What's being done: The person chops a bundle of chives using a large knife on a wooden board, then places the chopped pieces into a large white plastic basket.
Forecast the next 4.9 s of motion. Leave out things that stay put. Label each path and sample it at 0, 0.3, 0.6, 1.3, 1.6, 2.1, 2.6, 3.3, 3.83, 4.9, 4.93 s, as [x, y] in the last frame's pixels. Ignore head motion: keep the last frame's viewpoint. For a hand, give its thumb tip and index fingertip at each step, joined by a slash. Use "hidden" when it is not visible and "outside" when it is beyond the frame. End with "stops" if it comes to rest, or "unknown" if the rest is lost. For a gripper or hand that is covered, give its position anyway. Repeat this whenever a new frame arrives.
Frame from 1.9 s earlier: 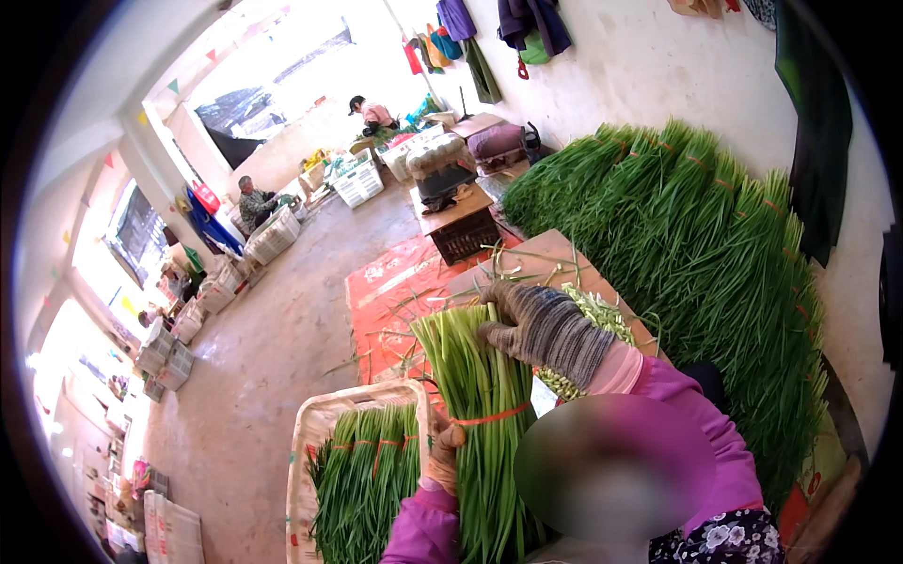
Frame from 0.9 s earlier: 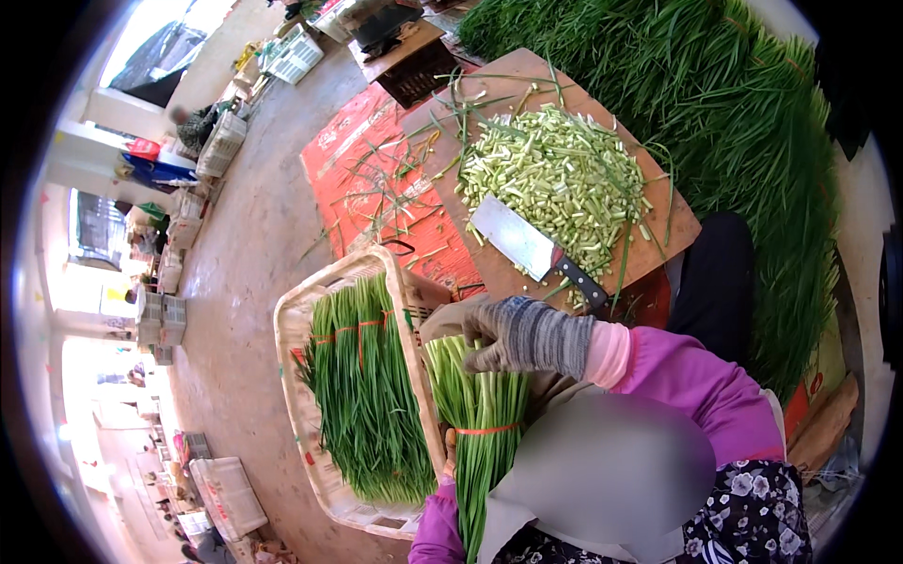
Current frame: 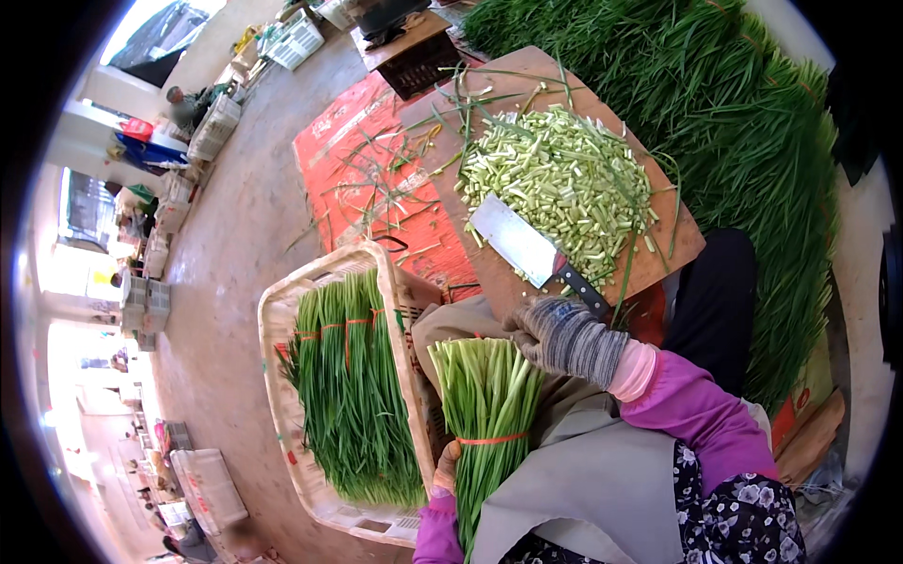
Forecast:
right hand: [520, 340]/[516, 329] [530, 361]/[527, 341] [527, 362]/[523, 342] [490, 337]/[493, 304] [471, 355]/[480, 340] [473, 362]/[478, 349] [472, 327]/[477, 325] [508, 376]/[511, 336] [495, 370]/[504, 338] [490, 352]/[489, 344] [489, 353]/[488, 345]

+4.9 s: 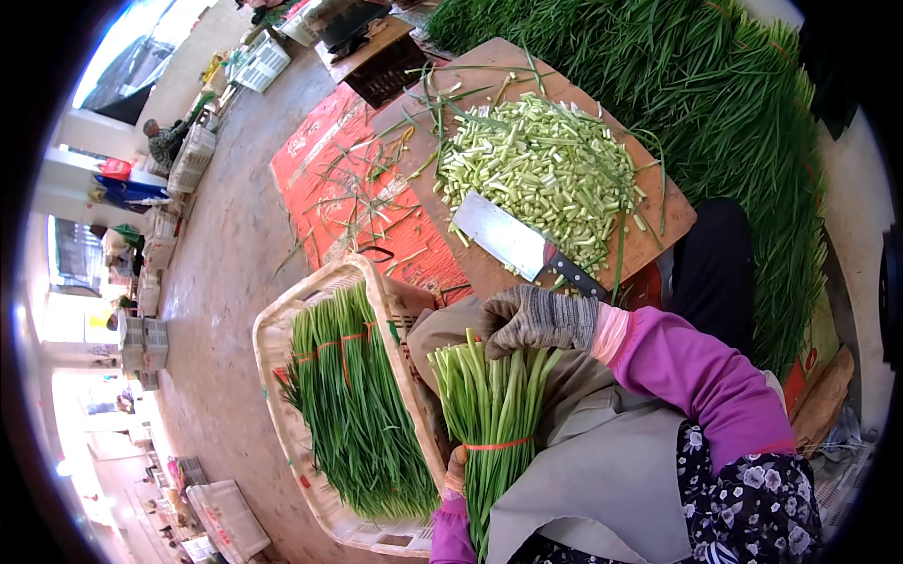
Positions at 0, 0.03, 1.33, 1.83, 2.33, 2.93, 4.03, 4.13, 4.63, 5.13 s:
chive bundle tied with red band: hidden hidden [419, 319] [423, 316] [371, 362] [478, 335] [249, 528] [286, 523] [335, 533] [273, 441]
cleaver with black handle: [523, 247] [523, 247] [527, 253] [507, 271] [528, 239] [484, 227] stops
right hand: [488, 354]/[486, 346] [487, 355]/[486, 347] [567, 309]/[563, 280] [539, 308]/[540, 294] [542, 297]/[530, 229] [522, 320]/[479, 286] [359, 368]/[330, 340] [360, 367]/[332, 346] [313, 390]/[314, 373] [324, 395]/[320, 374]

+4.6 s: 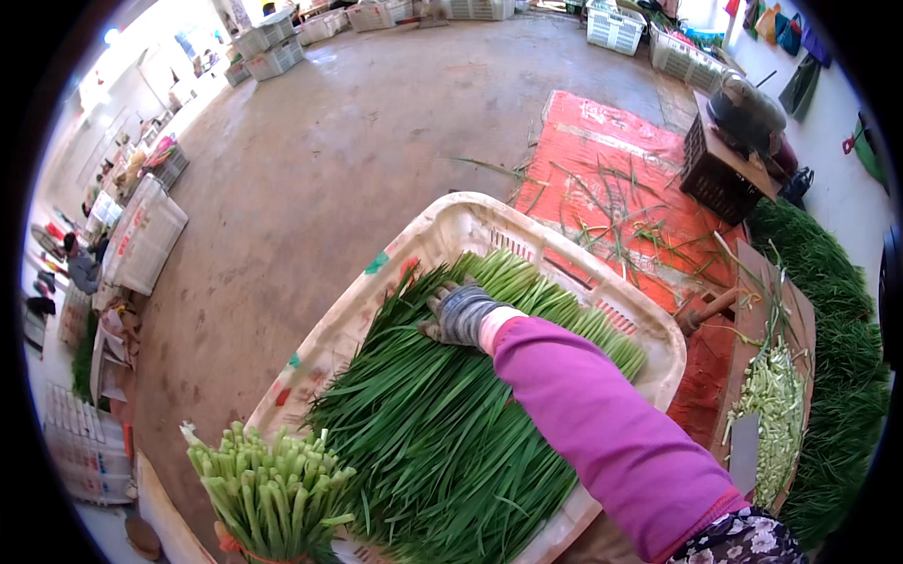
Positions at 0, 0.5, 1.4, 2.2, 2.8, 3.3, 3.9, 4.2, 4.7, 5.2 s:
chive bundle tied with red band: [271, 508] [333, 345] [397, 319] [387, 325] stops
left hand: [303, 561]/[228, 532] [330, 401]/[289, 283] [433, 329]/[415, 272] [449, 376]/[416, 314] [480, 398]/[444, 352] [472, 475]/[440, 443] [302, 492]/[309, 488] [334, 480]/[335, 470] [700, 492]/[693, 477] [711, 483]/[699, 469]
right hand: [418, 328]/[431, 308] [433, 357]/[448, 327] [444, 293]/[442, 263] [481, 382]/[467, 342] [561, 422]/[546, 380] [814, 526]/[820, 507] outside/[786, 558] outside outside [799, 543]/[801, 546]

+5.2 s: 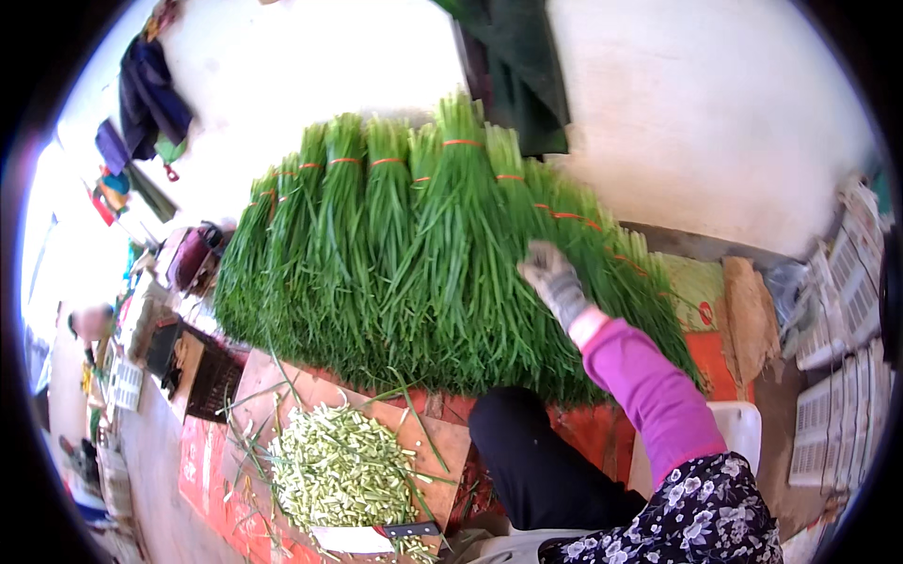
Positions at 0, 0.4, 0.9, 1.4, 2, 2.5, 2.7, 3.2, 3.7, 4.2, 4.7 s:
chive bundle tied with red band: [463, 219] [463, 219] [425, 249] [285, 378] outside outside outside outside outside outside outside
right hand: [517, 269]/[528, 247] [440, 205]/[462, 192] unknown

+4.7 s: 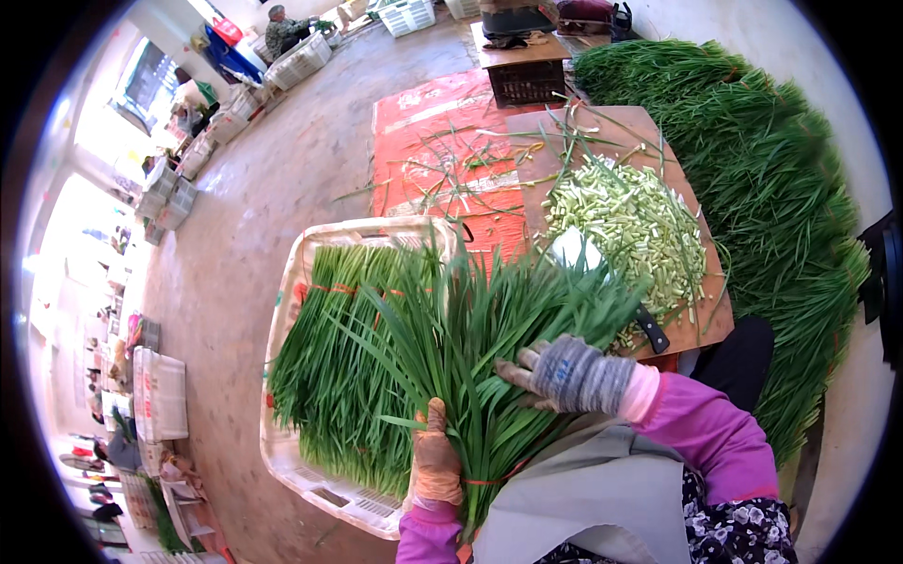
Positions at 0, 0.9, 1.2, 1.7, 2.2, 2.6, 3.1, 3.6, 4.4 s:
chive bundle tied with red band: [487, 378] [465, 356] [429, 338] [477, 337] [461, 344] [474, 346] [479, 346] [485, 343] [470, 347]
left hand: [435, 399]/[444, 391] [464, 456]/[435, 403] [399, 433]/[420, 411] [464, 370]/[447, 338] [430, 365]/[426, 347] [426, 365]/[426, 348] [465, 431]/[449, 389] [483, 431]/[457, 384] [459, 426]/[449, 390]
right hand: [531, 403]/[506, 364] [632, 355]/[636, 314] [634, 352]/[637, 317] [572, 409]/[555, 385] [522, 386]/[483, 354] [557, 406]/[527, 384] [658, 321]/[662, 299] [499, 393]/[521, 359] [587, 251]/[564, 254]

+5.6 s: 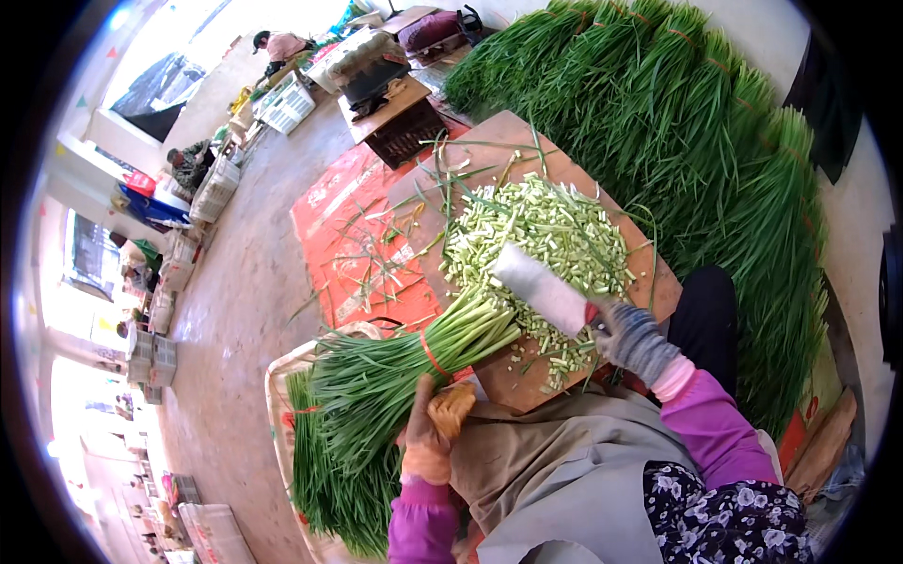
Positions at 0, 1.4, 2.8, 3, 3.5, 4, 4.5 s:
cleaver with black handle: [562, 300] [511, 302] [509, 320] [496, 295] [491, 296] [510, 297] [519, 309]
chive bundle tied with red band: [409, 364] [392, 366] [413, 370] [423, 362] [410, 363] [391, 363] [368, 403]
left hand: [423, 381]/[450, 374] [463, 347]/[413, 273] [491, 332]/[475, 306] [502, 327]/[483, 300] [490, 326]/[477, 302] [456, 380]/[422, 303] [379, 418]/[390, 361]
right hand: [595, 335]/[591, 302] [552, 352]/[548, 306] [551, 360]/[558, 338] [532, 339]/[544, 317] [523, 343]/[527, 329] [534, 327]/[541, 313] [549, 309]/[551, 275]

